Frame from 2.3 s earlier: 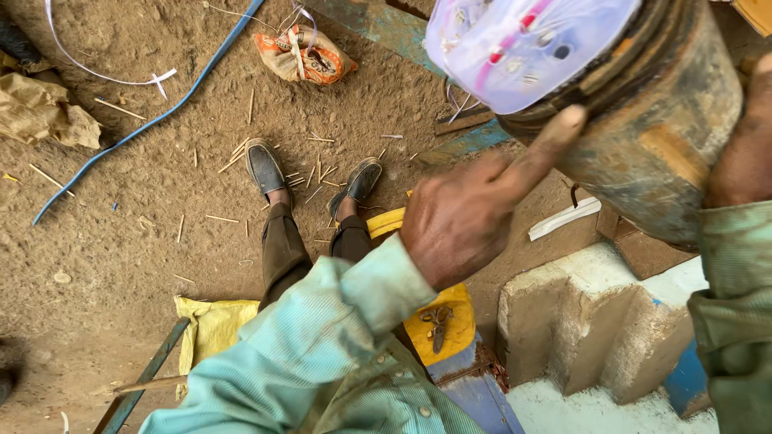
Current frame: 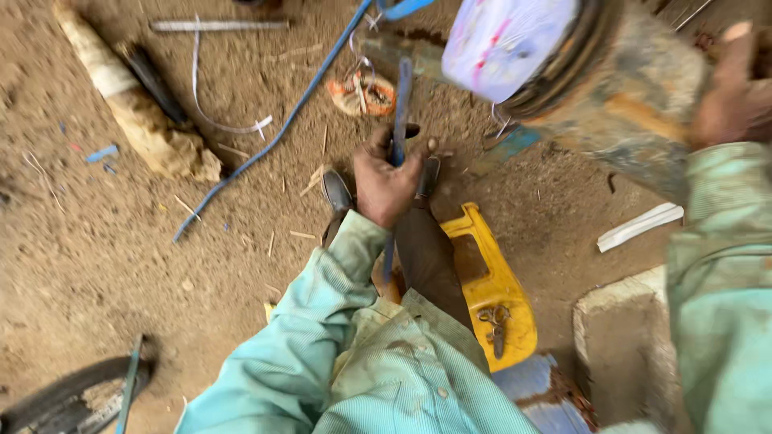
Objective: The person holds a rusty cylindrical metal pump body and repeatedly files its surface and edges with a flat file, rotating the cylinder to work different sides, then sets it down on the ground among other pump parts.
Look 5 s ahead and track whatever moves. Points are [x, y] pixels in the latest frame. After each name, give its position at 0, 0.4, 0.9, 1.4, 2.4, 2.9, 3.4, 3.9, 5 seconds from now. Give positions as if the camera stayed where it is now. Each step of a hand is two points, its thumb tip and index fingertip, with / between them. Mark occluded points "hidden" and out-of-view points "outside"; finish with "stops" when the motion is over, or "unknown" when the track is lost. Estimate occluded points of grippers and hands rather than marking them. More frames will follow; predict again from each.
rusty cylindrical pump body with white winding cover: hidden [614, 118] [608, 125] [585, 118] [617, 95] [616, 103] [610, 94] [609, 88] [604, 92]
thin flat blue file blade: [398, 139] [411, 35] hidden hidden [516, 115] [567, 68] [571, 74] [583, 48] [562, 38]
left hand: [428, 138]/[415, 124] [433, 60]/[435, 49] [435, 51]/[421, 67] outside/[405, 55] [470, 183]/[466, 187] [524, 159]/[533, 97] [536, 148]/[566, 62] [550, 141]/[574, 58] [515, 132]/[536, 71]

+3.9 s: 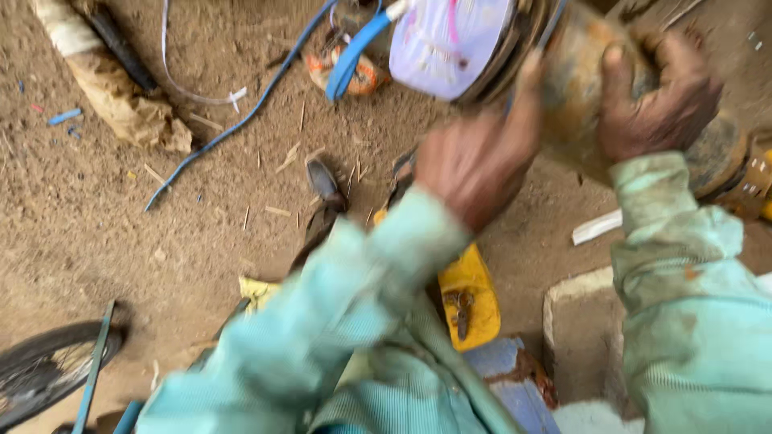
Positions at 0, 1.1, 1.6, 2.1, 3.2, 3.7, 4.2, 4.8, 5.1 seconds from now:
rusty cylindrical pump body with white winding cover: [579, 84] [575, 88] [576, 88] [581, 84] [593, 83] [597, 80] [593, 83] [568, 91] [585, 94]
thin flat blue file blade: [543, 42] [530, 28] [524, 54] [540, 42] [511, 106] [540, 93] [513, 102] [477, 101] [479, 100]
left hand: [508, 137]/[531, 53] [479, 124]/[501, 62] [485, 135]/[513, 54] [491, 128]/[518, 63] [453, 162]/[488, 123] [452, 171]/[485, 137] [479, 163]/[505, 88] [502, 39]/[508, 13] [508, 15]/outside
right hand: [617, 63]/[647, 42] [605, 62]/[648, 40] [606, 71]/[644, 50] [612, 62]/[646, 44] [649, 66]/[675, 50] [669, 66]/[678, 55] [654, 67]/[675, 52] [589, 51]/[611, 45] [571, 52]/[603, 41]

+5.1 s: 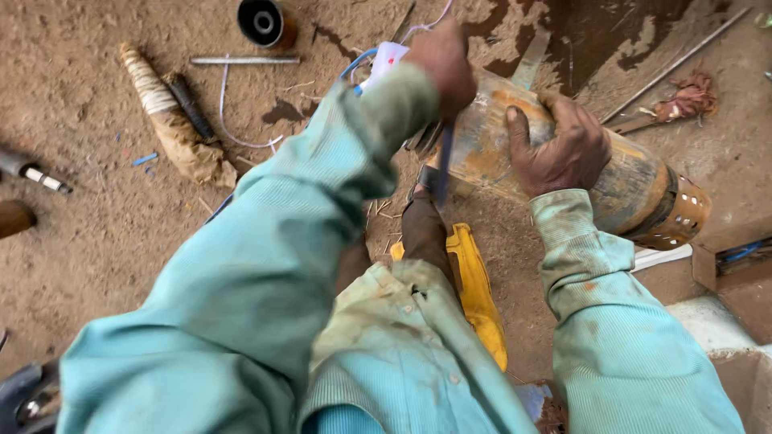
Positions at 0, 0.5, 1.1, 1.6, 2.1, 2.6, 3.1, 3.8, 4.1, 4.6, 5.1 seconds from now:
rusty cylindrical pump body with white winding cover: [531, 145] [528, 136] [545, 143] [527, 144] [526, 162] [524, 162] [531, 135] [560, 144] [566, 141] [568, 138] [550, 136]
thin flat blue file blade: [445, 151] [436, 160] [493, 131] [344, 100] [368, 72] [391, 44] [407, 136] [455, 144] [460, 150] [470, 135] [461, 148]
left hand: [459, 88]/[461, 62] [415, 194]/[436, 146] [433, 195]/[453, 164] [350, 132]/[346, 118] [377, 128]/[377, 124] [388, 87]/[371, 112] [394, 174]/[394, 145] [436, 212]/[428, 169] [446, 204]/[458, 140] [474, 184]/[469, 134] [456, 189]/[462, 144]
right hand: [512, 113]/[543, 103] [546, 118]/[565, 107] [582, 110]/[601, 101] [590, 135]/[618, 113] [680, 234]/[663, 208] [686, 163]/[663, 172] [581, 111]/[597, 107] [633, 107]/[636, 105] [644, 109]/[646, 111] [625, 108]/[643, 106] [614, 102]/[640, 98]

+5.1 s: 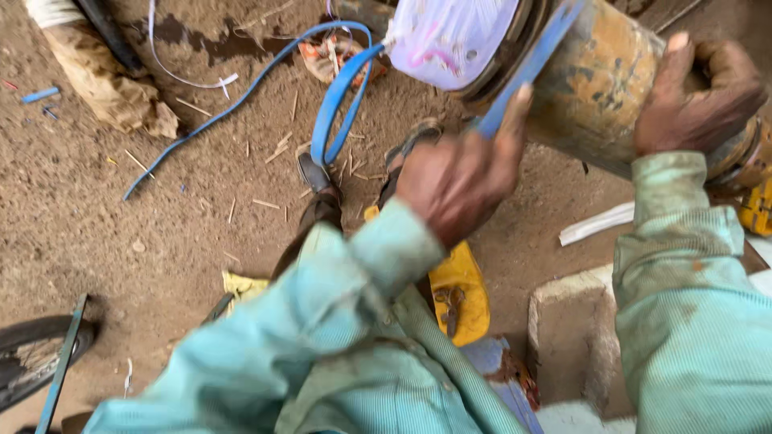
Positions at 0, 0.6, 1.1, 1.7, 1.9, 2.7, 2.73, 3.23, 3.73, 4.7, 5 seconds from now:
rusty cylindrical pump body with white winding cover: [591, 84] [577, 88] [592, 95] [594, 92] [587, 82] [572, 87] [566, 87] [559, 95] [554, 86] [571, 78] [578, 74]
thin flat blue file blade: [519, 84] [492, 109] [533, 84] [542, 71] [495, 98] [494, 178] [484, 176] [431, 48] [441, 114] [372, 168] [397, 185]
left hand: [500, 139]/[527, 78] [464, 161]/[490, 95] [453, 173]/[489, 140] [459, 154]/[495, 114] [458, 151]/[485, 106] [494, 107]/[503, 38] [484, 109]/[494, 48] [511, 1]/outside [487, 31]/[490, 3] [359, 239]/[358, 191] [367, 242]/[369, 188]
right hand: [679, 44]/[709, 41] [679, 54]/[687, 53] [693, 51]/[689, 53] [697, 48]/[681, 34] [696, 55]/[677, 44] [647, 74]/[671, 70] [643, 75]/[668, 70] [600, 69]/[627, 67] [598, 64]/[611, 63] unknown

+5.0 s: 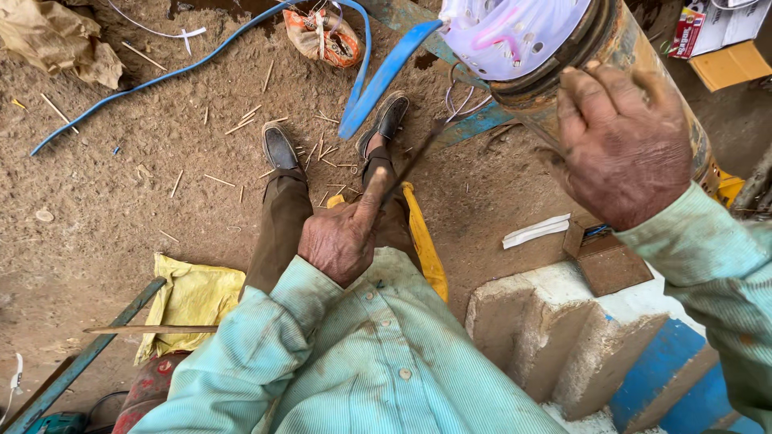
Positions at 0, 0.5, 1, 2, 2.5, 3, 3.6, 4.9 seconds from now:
rusty cylindrical pump body with white winding cover: [597, 90] [612, 98] [589, 105] [553, 116] [556, 91] [576, 101] [596, 108] [569, 94]
thin flat blue file blade: [404, 172] [406, 176] [434, 7] outside outside [321, 50] [537, 96] [498, 103]
flat blue power cable: [229, 42] [229, 42] [229, 42] [229, 42] outside [275, 6] [329, 12] [329, 12]
left hand: [364, 227]/[376, 172] [382, 200]/[381, 189] [471, 61]/[445, 28] outside outside outside [499, 142]/[510, 82] [458, 143]/[498, 94]
right hand: [539, 155]/[571, 79] [501, 178]/[503, 130] [716, 204]/[687, 180] [646, 160]/[609, 166] [635, 75]/[630, 89] [668, 79]/[665, 85] [685, 77]/[676, 90] [646, 97]/[672, 97]

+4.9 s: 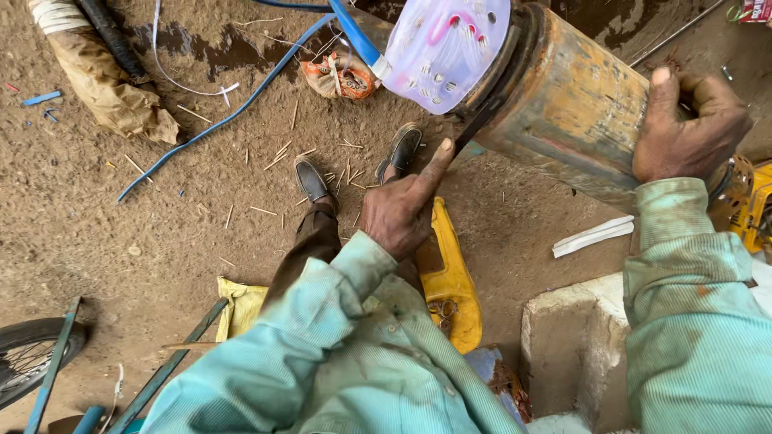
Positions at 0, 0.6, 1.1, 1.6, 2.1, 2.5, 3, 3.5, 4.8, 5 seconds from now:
rusty cylindrical pump body with white winding cover: [567, 102] [581, 105] [576, 110] [575, 107] [582, 107] [584, 107] [586, 102] [577, 100] [578, 103] [562, 104]
thin flat blue file blade: [473, 128] [509, 116] [543, 66] [527, 61] [517, 105] [509, 103] [457, 239] [496, 119] [482, 179] [455, 226]
left hand: [442, 171]/[468, 121] [464, 180]/[494, 116] [468, 150]/[502, 96] [471, 137]/[497, 78] [455, 161]/[487, 132] [458, 164]/[492, 119] [508, 110]/[526, 22] [451, 162]/[487, 130] [484, 147]/[513, 70] [477, 150]/[492, 69]
right hand: [658, 94]/[691, 90] [689, 78]/[684, 84] [675, 84]/[675, 89] [671, 85]/[675, 90] [687, 76]/[672, 74] [694, 72]/[684, 81] [679, 86]/[679, 91] [683, 86]/[686, 92] [683, 78]/[691, 74] [659, 84]/[688, 84]

